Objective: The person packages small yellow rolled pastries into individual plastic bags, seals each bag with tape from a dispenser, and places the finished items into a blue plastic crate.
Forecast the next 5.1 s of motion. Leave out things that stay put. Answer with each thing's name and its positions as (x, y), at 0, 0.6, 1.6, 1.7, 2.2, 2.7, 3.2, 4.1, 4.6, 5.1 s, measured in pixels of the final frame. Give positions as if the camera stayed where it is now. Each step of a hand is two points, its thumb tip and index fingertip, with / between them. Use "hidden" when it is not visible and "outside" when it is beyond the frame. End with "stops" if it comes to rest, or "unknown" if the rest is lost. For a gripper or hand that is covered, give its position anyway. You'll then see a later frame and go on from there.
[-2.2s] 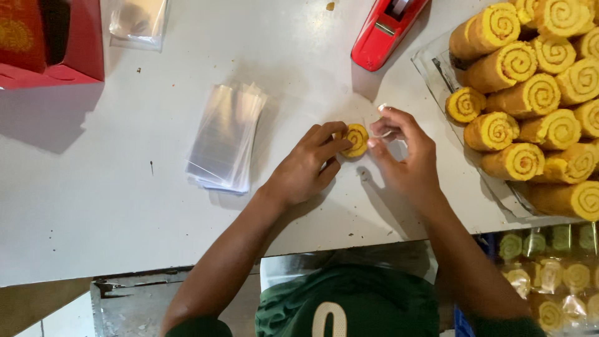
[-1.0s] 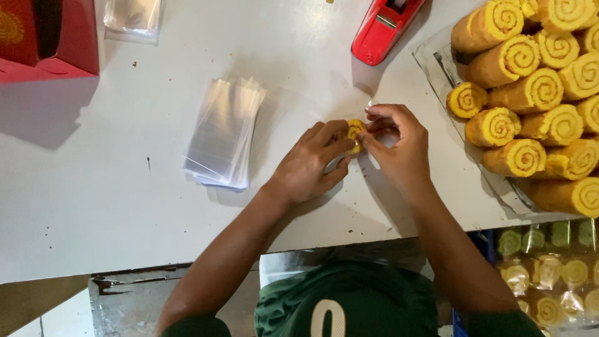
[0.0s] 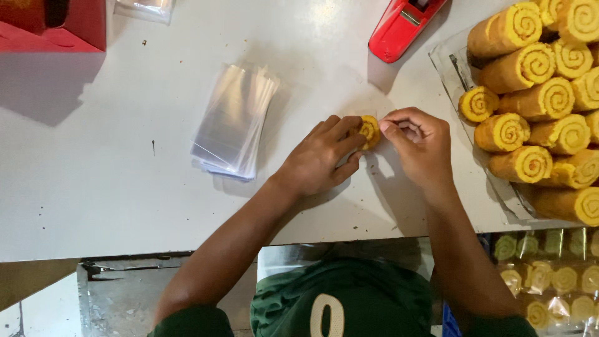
yellow rolled pastry: (367, 133) (366, 133) (362, 131) (362, 132) (362, 130) (361, 134) (363, 133) (526, 311) outside (540, 326)
clear plastic wrapper: (372, 133) (368, 134) (364, 136) (363, 136) (363, 133) (363, 136) (371, 134) (528, 310) outside (540, 328)
left hand: (358, 153)/(365, 144) (358, 152)/(363, 147) (356, 154)/(361, 149) (356, 154)/(360, 149) (354, 153)/(359, 149) (353, 155)/(360, 147) (354, 155)/(360, 150) (530, 321)/(523, 302) outside (552, 336)/(559, 334)
right hand: (382, 125)/(383, 120) (379, 135)/(387, 94) (375, 133)/(383, 74) (376, 133)/(380, 75) (376, 134)/(376, 74) (370, 131)/(385, 70) (367, 160)/(390, 116) (501, 306)/(512, 293) outside (533, 331)/(541, 326)

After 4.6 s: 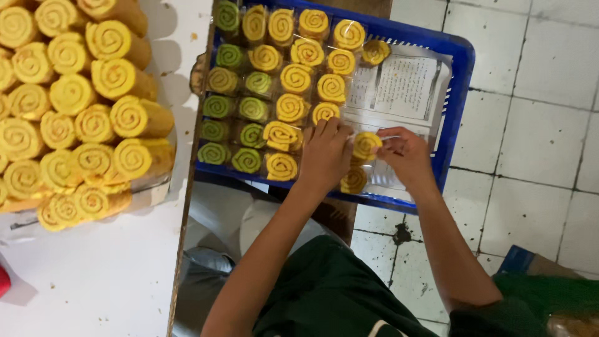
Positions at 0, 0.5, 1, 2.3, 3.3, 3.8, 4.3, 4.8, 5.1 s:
yellow rolled pastry: (366, 145) (356, 126) (355, 124) hidden hidden hidden hidden hidden hidden
yellow rolled pastry: (74, 209) (74, 209) (74, 209) (74, 209) (58, 190) (31, 262) (51, 316) (59, 325) (52, 324)
clear plastic wrapper: (366, 144) (358, 126) (357, 124) hidden hidden hidden hidden hidden hidden
clear plastic wrapper: hidden hidden hidden outside outside (30, 328) outside outside outside
left hand: (350, 143)/(349, 134) (343, 143)/(342, 137) (327, 152)/(325, 140) outside outside (67, 323)/(53, 318) (69, 336)/(35, 334) outside outside
right hand: (376, 147)/(380, 131) (363, 130)/(362, 118) (372, 120)/(380, 94) outside (95, 214)/(45, 195) (65, 266)/(13, 256) (83, 321)/(47, 304) (93, 320)/(50, 315) (89, 321)/(42, 316)

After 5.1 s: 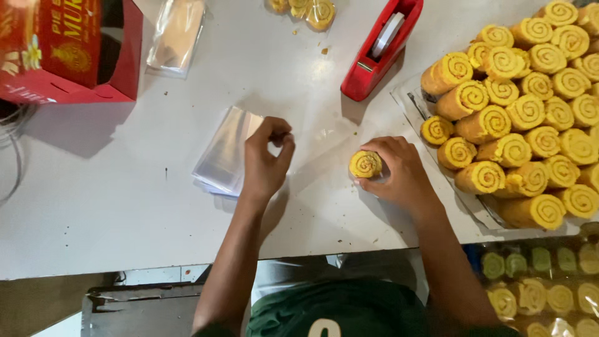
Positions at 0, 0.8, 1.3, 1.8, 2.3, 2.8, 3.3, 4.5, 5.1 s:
clear plastic wrapper: (354, 162) (354, 162) (354, 162) (354, 162) (354, 162) (354, 162) (354, 162) (354, 162) (370, 164)
left hand: (293, 141)/(291, 133) (284, 158)/(276, 140) (247, 149)/(233, 146) (228, 147)/(211, 139) (281, 138)/(263, 122) (335, 128)/(331, 122) (330, 126)/(328, 124) (336, 165)/(335, 144) (355, 166)/(357, 141)
right hand: (359, 186)/(360, 150) (362, 186)/(373, 137) (333, 169)/(337, 133) (266, 148)/(251, 100) (360, 78)/(363, 75) (368, 61)/(366, 59) (360, 70)/(360, 70) (360, 124)/(362, 103) (392, 162)/(422, 126)

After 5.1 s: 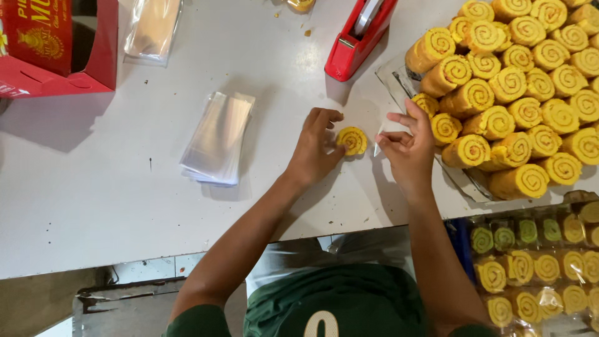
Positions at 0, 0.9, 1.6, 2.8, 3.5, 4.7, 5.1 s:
yellow rolled pastry: (351, 141) (352, 140) (352, 141) (337, 139) (347, 144) stops
clear plastic wrapper: (356, 142) (355, 140) (354, 141) (343, 139) (347, 143) stops
left hand: (341, 146)/(342, 120) (347, 153)/(346, 130) (342, 140)/(344, 123) (335, 140)/(342, 128) (334, 145)/(338, 140) (340, 145)/(341, 136) (340, 145)/(342, 135)
right hand: (378, 141)/(406, 103) (371, 142)/(399, 111) (358, 145)/(392, 111) (359, 158)/(383, 126) (360, 138)/(366, 103) (358, 131)/(378, 103) (354, 135)/(375, 103)

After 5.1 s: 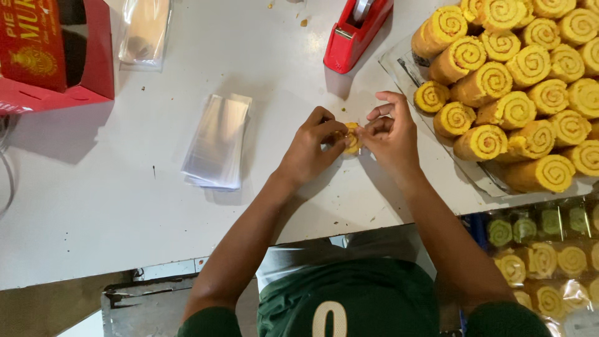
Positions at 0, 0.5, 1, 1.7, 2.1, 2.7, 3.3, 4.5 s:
yellow rolled pastry: (349, 139) (351, 138) (350, 138) (350, 137) (351, 136) (350, 137) (448, 219) (579, 319)
clear plastic wrapper: (351, 140) (354, 138) (351, 140) (350, 139) (351, 138) (354, 140) (449, 218) (583, 321)
left hand: (344, 142)/(345, 132) (345, 144)/(345, 132) (347, 142)/(344, 132) (347, 142)/(344, 133) (346, 142)/(344, 134) (346, 144)/(343, 134) (440, 216)/(444, 195) (596, 319)/outside
right hand: (359, 130)/(380, 95) (368, 120)/(370, 116) (360, 140)/(368, 97) (356, 136)/(364, 93) (347, 134)/(364, 97) (355, 162)/(372, 125) (456, 228)/(465, 204) (555, 319)/(576, 312)

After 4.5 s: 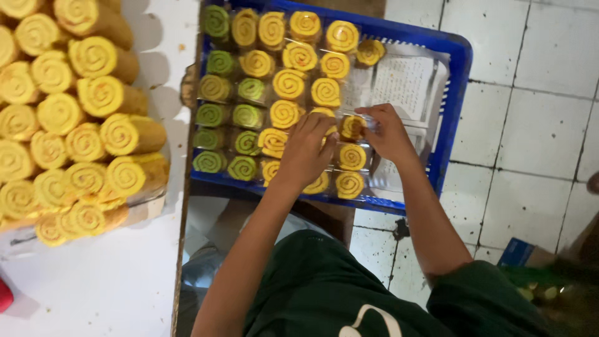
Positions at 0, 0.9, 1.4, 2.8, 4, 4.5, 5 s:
yellow rolled pastry: (94, 223) (94, 223) (94, 223) (103, 201) (75, 306) (74, 328) (76, 326)
clear plastic wrapper: hidden hidden outside (92, 300) (79, 318) (76, 336) (77, 325)
left hand: (335, 136)/(337, 125) outside outside (67, 335)/(59, 333) outside outside outside
right hand: (362, 130)/(361, 110) outside outside (94, 247)/(67, 224) (80, 332)/(32, 317) outside/(39, 336) (94, 319)/(77, 305)

